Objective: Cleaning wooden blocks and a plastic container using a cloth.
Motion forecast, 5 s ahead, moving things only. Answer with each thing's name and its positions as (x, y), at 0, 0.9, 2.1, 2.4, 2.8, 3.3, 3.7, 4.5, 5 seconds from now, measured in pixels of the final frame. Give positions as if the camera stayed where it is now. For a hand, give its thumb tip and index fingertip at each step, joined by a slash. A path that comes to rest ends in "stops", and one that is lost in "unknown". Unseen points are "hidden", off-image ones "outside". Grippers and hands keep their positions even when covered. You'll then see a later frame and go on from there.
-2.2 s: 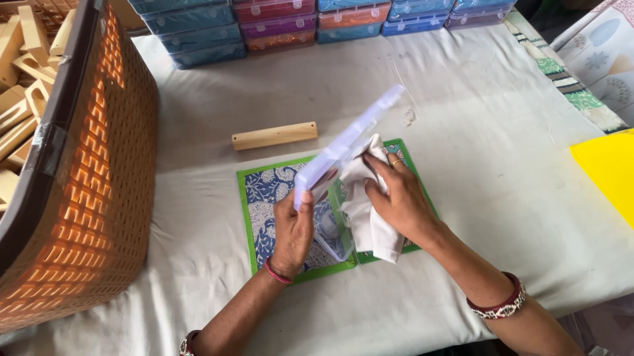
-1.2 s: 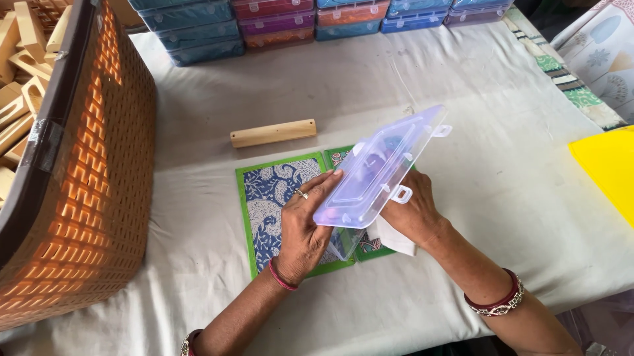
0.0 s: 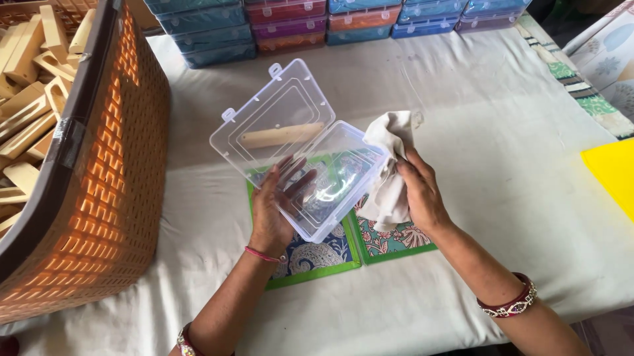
clear plastic hinged container: (305, 153) (305, 163) (324, 165) (353, 171) (348, 170) (350, 162) (337, 173) (343, 172) (357, 163)
white cloth: (389, 168) (388, 192) (373, 183) (371, 189) (346, 203) (318, 219) (387, 165) (386, 169) (479, 129)
left hand: (274, 168)/(291, 157) (271, 172)/(281, 165) (290, 183)/(305, 172) (330, 198)/(341, 197) (324, 199)/(335, 193) (315, 199)/(328, 192) (320, 196)/(343, 202) (328, 196)/(334, 205) (330, 199)/(313, 151)
right hand: (401, 164)/(393, 134) (388, 189)/(392, 163) (372, 204)/(360, 188) (384, 204)/(373, 185) (358, 226)/(356, 227) (331, 244)/(330, 235) (397, 168)/(394, 141) (389, 176)/(386, 150) (498, 132)/(501, 114)

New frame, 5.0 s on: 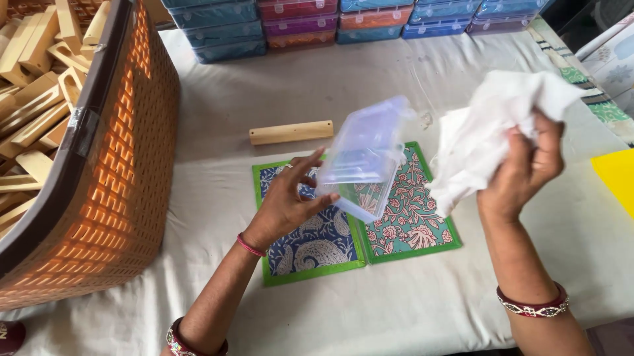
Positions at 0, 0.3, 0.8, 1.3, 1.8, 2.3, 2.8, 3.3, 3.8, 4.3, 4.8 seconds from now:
clear plastic hinged container: (365, 160) (374, 166) (374, 162) (363, 174) (358, 152) (363, 152) (352, 155) (342, 168) (349, 171) (367, 163) (377, 162)
white cloth: (490, 129) (493, 124) (369, 189) (382, 139) (410, 157) (351, 167) (413, 170) (359, 143) (342, 166) (430, 124) (339, 184)
left hand: (337, 196)/(321, 148) (331, 210)/(346, 172) (363, 230)/(320, 161) (370, 219)/(319, 161) (322, 178)/(300, 159) (348, 199)/(312, 163) (331, 182)/(300, 148) (315, 175)/(297, 151) (306, 172)/(300, 159) (341, 203)/(319, 155) (344, 213)/(339, 185)
right hand: (509, 132)/(513, 113) (510, 127)/(522, 107) (350, 214)/(342, 198) (379, 139)/(379, 118) (405, 140)/(411, 128) (362, 178)/(348, 160) (403, 143)/(398, 136) (362, 162)/(361, 138) (331, 194)/(321, 169) (428, 125)/(431, 108) (359, 195)/(342, 184)

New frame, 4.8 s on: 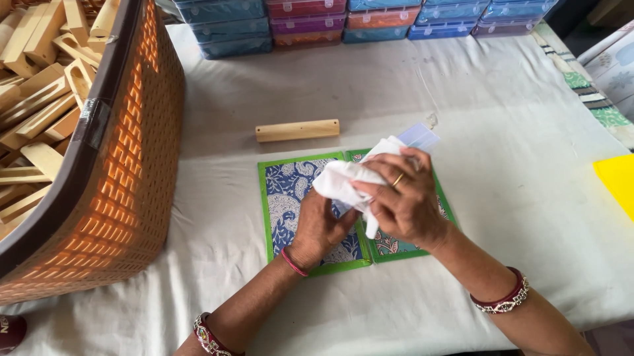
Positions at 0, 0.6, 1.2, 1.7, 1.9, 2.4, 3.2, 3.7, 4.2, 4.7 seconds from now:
clear plastic hinged container: (388, 163) (353, 165) (349, 171) (359, 159) (357, 162) (354, 176) (351, 168) (359, 175) (355, 170) (367, 166)
white cloth: (352, 183) (391, 176) (364, 146) (350, 189) (364, 203) (375, 147) (385, 151) (390, 137) (385, 172) (352, 186)
left hand: (353, 212)/(350, 184) (337, 181)/(313, 148) (309, 165)/(315, 155) (290, 162)/(317, 155) (318, 169)/(313, 158) (328, 176)/(322, 157) (314, 171)/(312, 160) (333, 180)/(324, 160) (321, 173)/(313, 162) (342, 192)/(324, 157)
right hand: (371, 195)/(355, 183) (395, 143)/(399, 145) (370, 165)/(365, 141) (332, 224)/(326, 212) (341, 240)/(339, 238) (381, 163)/(376, 139) (399, 166)/(394, 152) (400, 156)/(393, 131) (398, 181)/(397, 168) (374, 199)/(359, 177)

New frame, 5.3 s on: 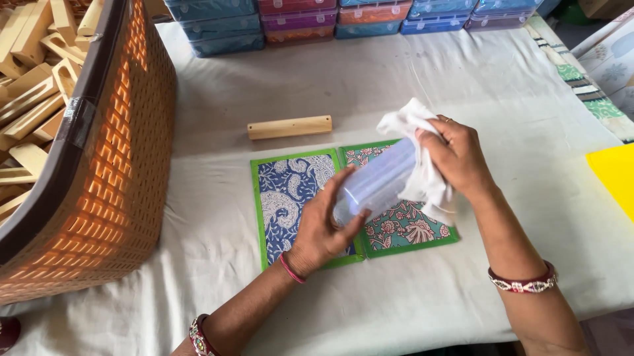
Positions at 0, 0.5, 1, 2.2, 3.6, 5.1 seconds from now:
clear plastic hinged container: (378, 182) (345, 169) (332, 160) (346, 161) (355, 161) (374, 184)
white cloth: (421, 153) (404, 182) (392, 173) (398, 154) (362, 207) (508, 173)
left hand: (368, 215)/(354, 166) (315, 173)/(301, 148) (283, 163)/(290, 154) (303, 167)/(317, 174) (305, 164)/(314, 162) (342, 242)/(335, 154)
right hand: (423, 134)/(413, 127) (403, 137)/(391, 143) (400, 151)/(390, 139) (398, 153)/(396, 133) (375, 215)/(370, 202) (412, 212)/(386, 143)

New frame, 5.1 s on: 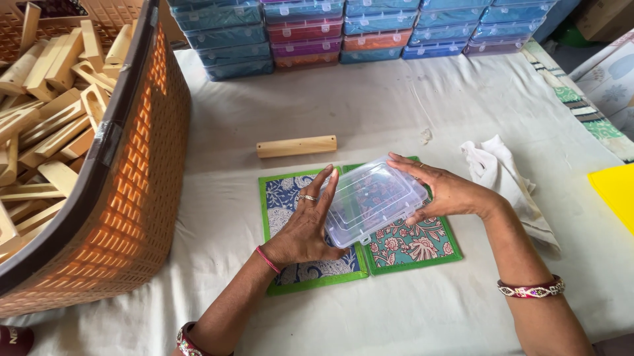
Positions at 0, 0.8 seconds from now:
clear plastic hinged container: (374, 201) (388, 167)
left hand: (344, 258)/(336, 172) (345, 236)/(325, 168)
right hand: (412, 229)/(386, 161) (424, 150)/(418, 150)

